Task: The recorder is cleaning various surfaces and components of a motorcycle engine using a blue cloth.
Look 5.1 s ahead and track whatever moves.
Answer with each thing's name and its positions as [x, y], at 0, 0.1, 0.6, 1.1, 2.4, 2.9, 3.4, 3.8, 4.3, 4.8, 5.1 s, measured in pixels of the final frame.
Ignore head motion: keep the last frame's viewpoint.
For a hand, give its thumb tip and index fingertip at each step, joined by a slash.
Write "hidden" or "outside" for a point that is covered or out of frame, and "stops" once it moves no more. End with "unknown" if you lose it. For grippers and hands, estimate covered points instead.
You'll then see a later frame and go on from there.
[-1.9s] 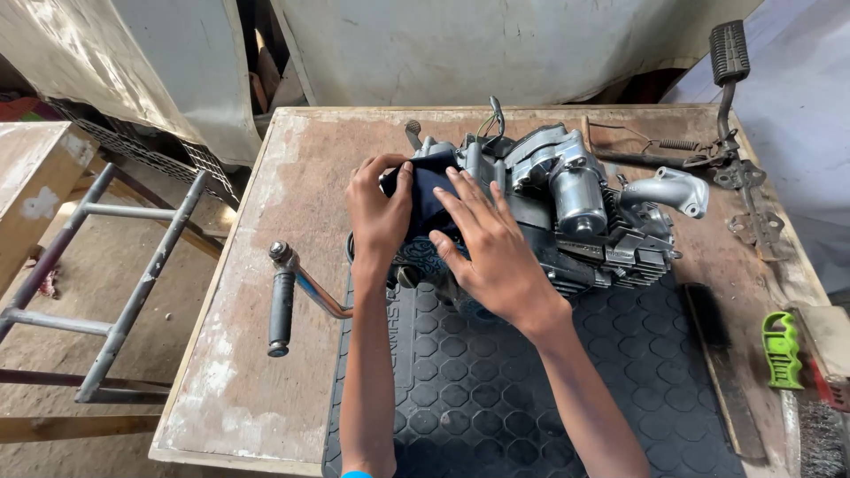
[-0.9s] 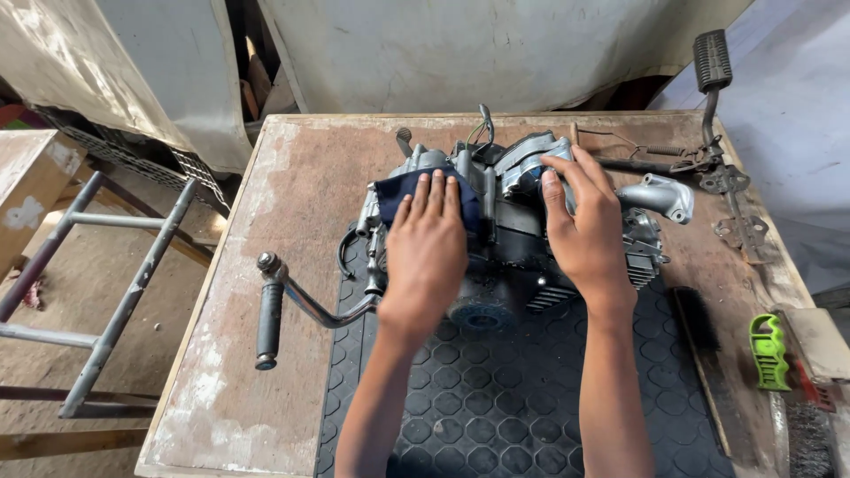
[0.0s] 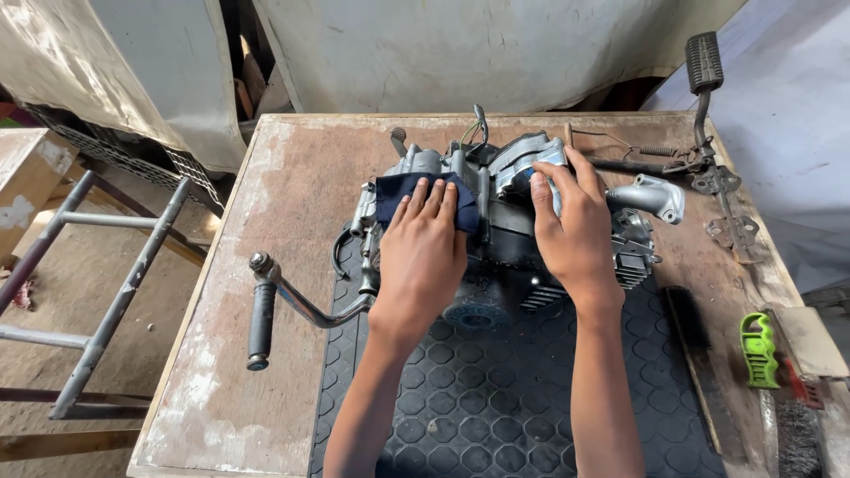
dark blue cloth: [425, 199] [426, 194] [425, 192] [425, 189] [425, 187] [420, 186] [421, 184] [432, 183] [428, 182] [424, 184] [444, 187]
left hand: [456, 231]/[452, 184] [455, 225]/[452, 179] [462, 223]/[443, 176] [465, 218]/[445, 173] [460, 227]/[431, 166] [458, 214]/[426, 165] [485, 200]/[424, 167] [481, 212]/[432, 164] [468, 209]/[441, 162] [468, 211]/[433, 162] [466, 229]/[484, 177]

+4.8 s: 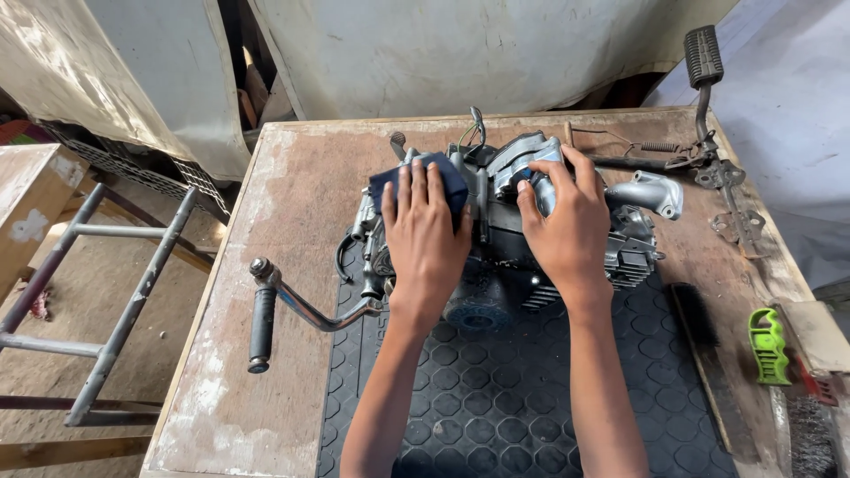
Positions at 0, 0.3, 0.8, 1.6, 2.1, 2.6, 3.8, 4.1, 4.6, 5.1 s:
dark blue cloth: [422, 186] [442, 189] [449, 196] [463, 201] [462, 207] [464, 218] [436, 197] [436, 212] [425, 212] [432, 212]
left hand: [466, 212]/[430, 165] [464, 230]/[481, 178] [460, 239]/[463, 176] [508, 241]/[474, 192] [504, 252]/[473, 203] [514, 251]/[473, 210] [482, 213]/[438, 176] [492, 232]/[436, 193] [484, 218]/[432, 187] [496, 227]/[450, 183]

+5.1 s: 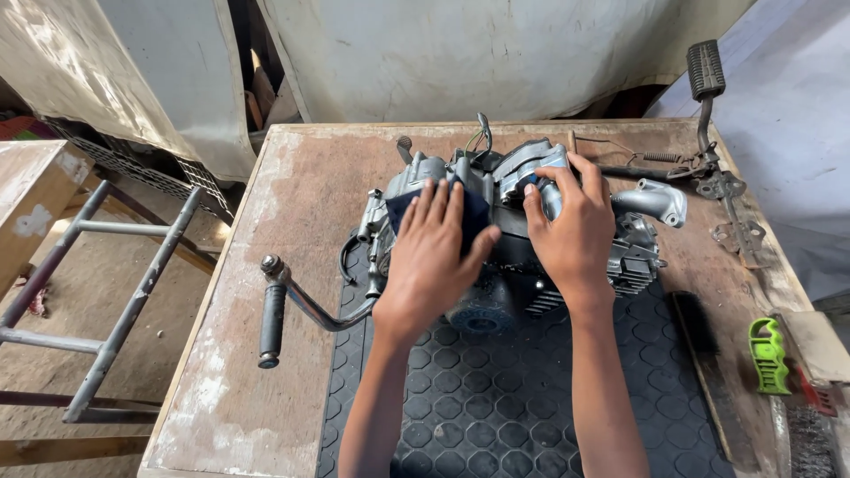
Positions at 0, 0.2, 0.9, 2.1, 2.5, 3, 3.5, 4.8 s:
dark blue cloth: [438, 215] [444, 196] [429, 223] [438, 199] [437, 198] [437, 201] [438, 198] [432, 213]
left hand: [502, 231]/[456, 187] [474, 205]/[425, 171] [487, 245]/[442, 203] [483, 226]/[438, 173] [483, 217]/[439, 172] [479, 220]/[443, 176] [475, 213]/[443, 169] [479, 221]/[440, 192]

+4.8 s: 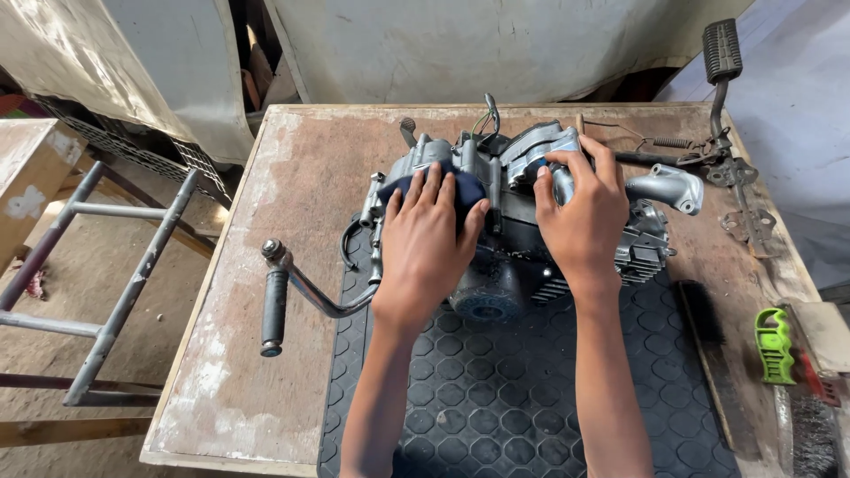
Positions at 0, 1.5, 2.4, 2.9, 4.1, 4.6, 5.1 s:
dark blue cloth: [438, 197] [449, 195] [448, 174] [445, 175] [472, 197] [468, 191] [453, 193]
left hand: [488, 206]/[447, 175] [477, 201]/[438, 169] [438, 195]/[419, 160] [451, 198]/[410, 165] [482, 220]/[468, 174] [479, 206]/[465, 171] [484, 213]/[455, 175]

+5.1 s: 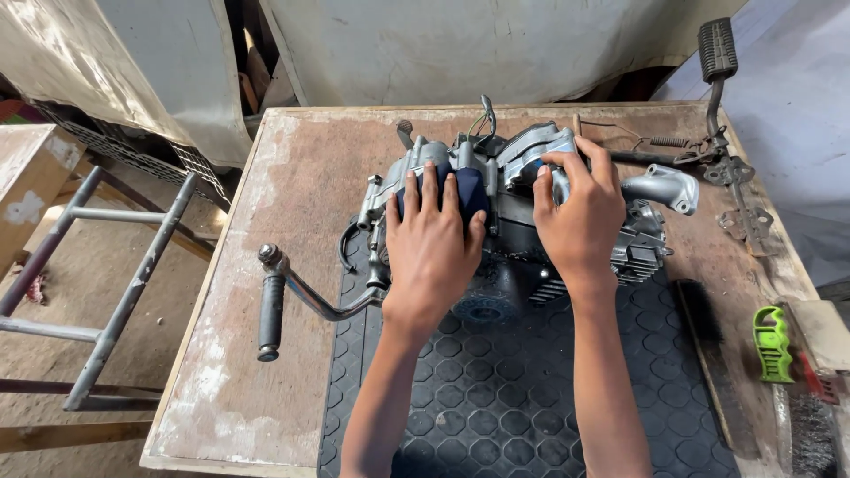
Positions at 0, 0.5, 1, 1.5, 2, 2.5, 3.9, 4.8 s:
dark blue cloth: [449, 195] [450, 204] [454, 196] [450, 172] [440, 158] [441, 168] [415, 165] [426, 168]
left hand: [480, 216]/[451, 178] [482, 221]/[451, 190] [458, 217]/[457, 175] [436, 177]/[421, 146] [441, 174]/[429, 147] [476, 190]/[433, 154] [443, 183]/[401, 156] [456, 183]/[421, 149]

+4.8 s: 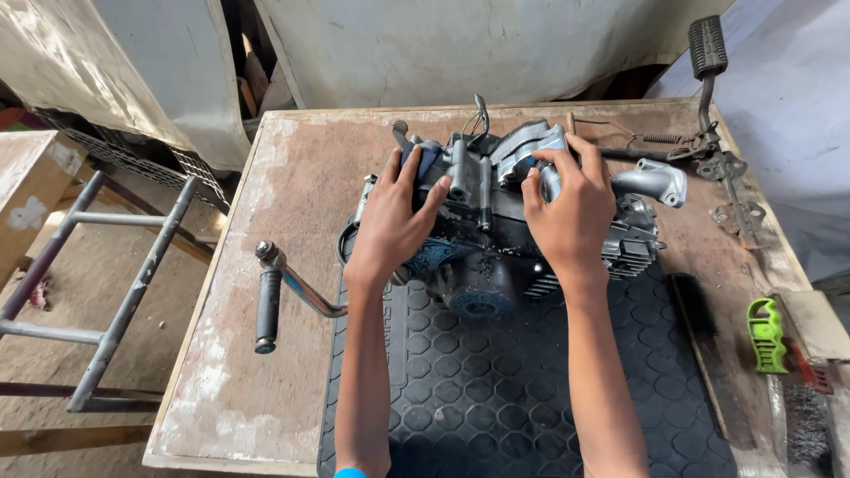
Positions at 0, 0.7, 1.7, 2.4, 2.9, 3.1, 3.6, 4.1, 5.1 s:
dark blue cloth: [420, 166] [413, 198] [426, 197] [422, 176] [423, 174] [432, 194] [437, 209] stops
left hand: [449, 180]/[415, 149] [445, 222]/[399, 188] [427, 219]/[414, 179] [446, 181]/[419, 145] [450, 181]/[420, 147] [457, 203]/[424, 161] [440, 205]/[423, 170] [445, 197]/[427, 167] [421, 228]/[422, 183]
right hand: [534, 175]/[536, 159] [533, 176]/[535, 160] [534, 173]/[535, 160] [533, 174]/[535, 160] [533, 173]/[534, 159] [533, 174]/[536, 160] [534, 173]/[535, 160] [533, 173]/[535, 159] [530, 174]/[546, 131]

